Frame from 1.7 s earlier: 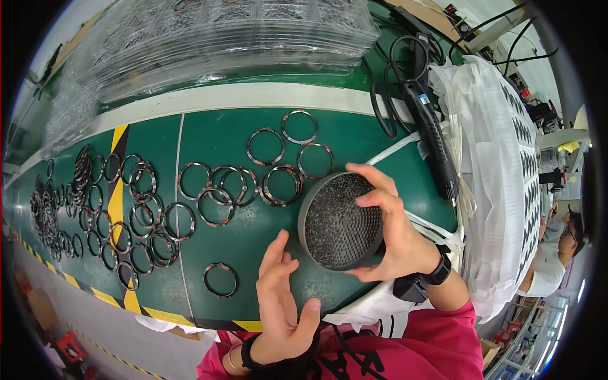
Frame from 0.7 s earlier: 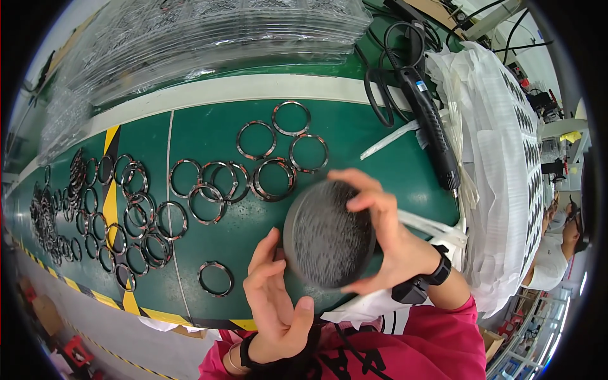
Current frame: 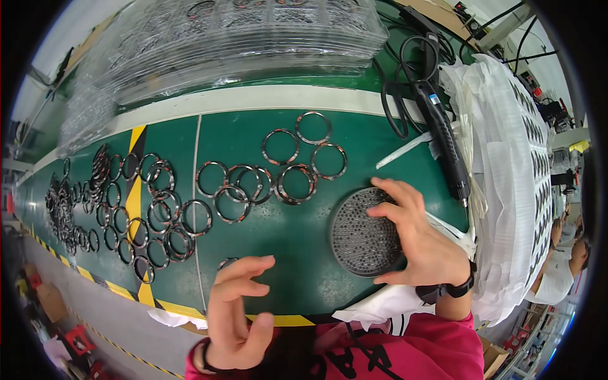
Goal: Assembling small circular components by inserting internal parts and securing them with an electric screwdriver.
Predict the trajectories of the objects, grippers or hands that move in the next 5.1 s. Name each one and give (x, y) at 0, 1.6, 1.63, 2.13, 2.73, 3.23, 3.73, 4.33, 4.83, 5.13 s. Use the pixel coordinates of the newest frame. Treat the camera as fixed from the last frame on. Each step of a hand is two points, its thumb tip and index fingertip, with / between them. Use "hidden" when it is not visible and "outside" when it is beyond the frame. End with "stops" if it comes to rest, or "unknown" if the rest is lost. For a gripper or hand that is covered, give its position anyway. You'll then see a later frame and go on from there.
round gray perforated screw tray: (367, 231) (396, 206) stops
black electric screwdriver: (444, 141) (518, 223) (516, 224) (495, 235) (473, 225) (465, 230) (472, 230) (468, 239) (448, 234) (452, 244)
black metal ring with orange marks: hidden (304, 239) (304, 239) (316, 245) (330, 251) (338, 250) (346, 249) (351, 246) (362, 245) (367, 246)
left hand: (265, 314)/(249, 282) (343, 267)/(348, 252) (345, 262)/(353, 249) (346, 239)/(363, 234) (305, 269)/(328, 256) (339, 269)/(350, 258) (343, 269)/(355, 265) (330, 273)/(348, 258) (346, 269)/(359, 252) (351, 271)/(362, 253)
right hand: (380, 269)/(375, 206) (562, 306)/(581, 159) (555, 307)/(578, 163) (534, 275)/(540, 164) (508, 254)/(501, 147) (501, 265)/(498, 170) (519, 284)/(517, 219) (510, 289)/(497, 249) (482, 274)/(466, 212) (482, 287)/(471, 235)

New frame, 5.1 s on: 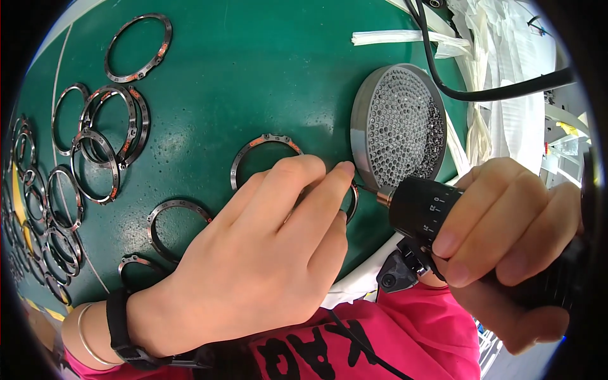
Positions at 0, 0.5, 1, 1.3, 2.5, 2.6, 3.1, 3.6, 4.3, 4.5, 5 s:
black electric screwdriver: (483, 234) (491, 215) (492, 244) (464, 242) (487, 246) (468, 240) (456, 249) (442, 255) (472, 246) (472, 254) (490, 259)
black metal ring with orange marks: (329, 197) (305, 198) (308, 197) (312, 199) (299, 195) (300, 193) (301, 193) (295, 192) (301, 185) (303, 186) (322, 186)
left hand: (305, 237)/(323, 212) (279, 246)/(299, 227) (282, 246)/(303, 220) (287, 246)/(310, 219) (277, 237)/(303, 197) (278, 237)/(304, 196) (282, 239)/(307, 196) (280, 238)/(303, 196) (285, 233)/(306, 193) (288, 233)/(309, 193) (309, 235)/(333, 194)
right hand: (527, 344)/(535, 249) (532, 329)/(541, 279) (533, 324)/(537, 269) (506, 359)/(518, 257) (527, 344)/(539, 258) (506, 363)/(523, 267) outside/(492, 334) outside/(515, 318) unknown

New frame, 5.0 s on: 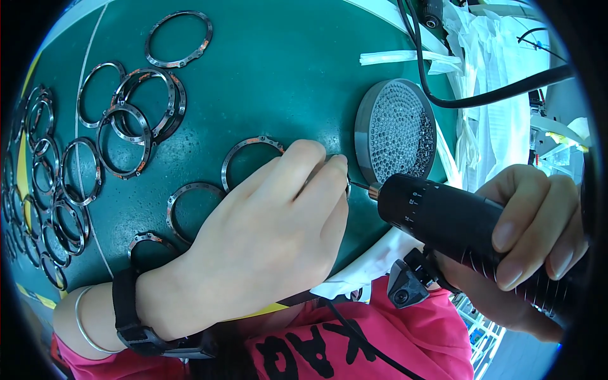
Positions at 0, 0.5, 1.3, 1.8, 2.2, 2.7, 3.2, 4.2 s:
black electric screwdriver: (476, 234) (483, 215) (486, 209) (496, 181) (494, 174) (493, 214) (479, 218) (494, 212)
black metal ring with orange marks: (320, 186) (323, 188) (325, 189) (316, 191) (310, 186) (317, 182) (312, 179) (308, 106)
black metal ring with orange marks: (256, 168) (256, 168) (256, 168) (256, 168) (256, 168) (256, 168) (256, 168) (315, 201)
left hand: (308, 231)/(332, 190) (312, 229)/(334, 190) (328, 222)/(338, 206) (304, 226)/(332, 200) (291, 222)/(323, 195) (305, 220)/(327, 184) (304, 214)/(328, 164) (291, 243)/(308, 220)
right hand: (509, 366)/(553, 266) (521, 346)/(575, 236) (559, 258)/(570, 147) (563, 237)/(575, 166) (558, 246)/(575, 148) (546, 285)/(577, 165) (541, 300)/(574, 190) (541, 310)/(568, 213)

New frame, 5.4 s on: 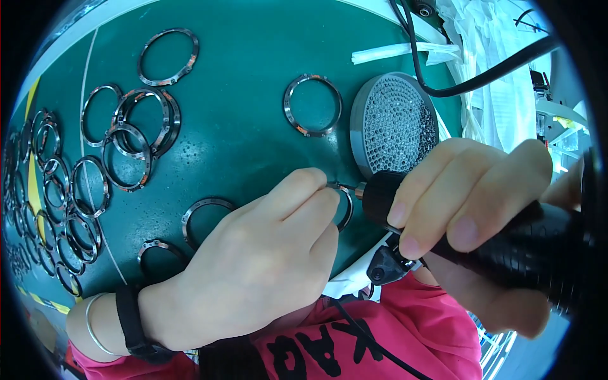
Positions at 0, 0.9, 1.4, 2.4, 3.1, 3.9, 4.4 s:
black electric screwdriver: (472, 230) (493, 160) (486, 197) (479, 211) (500, 167) (499, 176) (471, 207)
black metal ring with orange marks: (326, 207) (318, 197) (323, 197) (318, 197) (312, 193) (302, 184) (306, 187)
left hand: (304, 249)/(320, 233) (306, 234)/(329, 207) (308, 236)/(333, 204) (308, 235)/(329, 193) (302, 233)/(325, 188) (296, 230)/(311, 188) (299, 230)/(314, 180)

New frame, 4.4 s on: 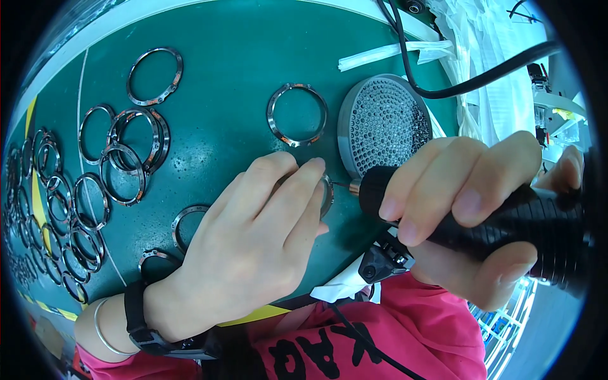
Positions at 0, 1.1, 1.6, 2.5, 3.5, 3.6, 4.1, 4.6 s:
black electric screwdriver: (473, 217) (496, 198) (472, 212) (497, 163) (475, 194) (474, 202) (495, 193) (506, 165)
black metal ring with orange marks: (306, 194) (306, 185) (306, 184) (284, 117) stops
left hand: (300, 238)/(313, 188) (291, 225)/(312, 174) (294, 223)/(310, 171) (283, 277)/(302, 257) (300, 237)/(319, 207) (301, 238)/(319, 207) (297, 234)/(313, 210) (299, 241)/(309, 223)

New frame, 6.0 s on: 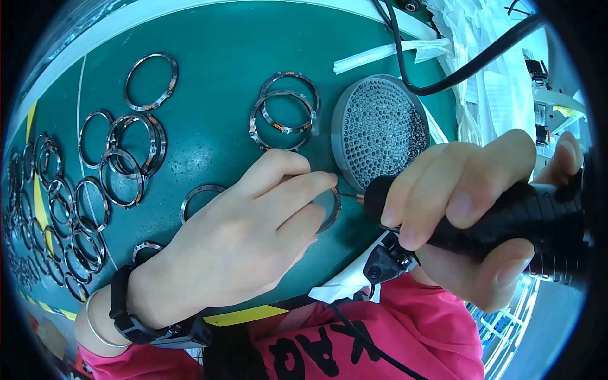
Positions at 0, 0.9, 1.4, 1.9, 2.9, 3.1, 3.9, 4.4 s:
black electric screwdriver: (475, 218) (498, 210) (497, 186) (493, 196) (498, 201) (490, 190) (470, 219) (457, 222)
left hand: (297, 241)/(311, 220) (298, 250)/(311, 198) (300, 257)/(313, 220) (292, 250)/(311, 216) (294, 250)/(308, 214) (294, 249)/(307, 215) (291, 246)/(303, 216) (299, 242)/(309, 211)

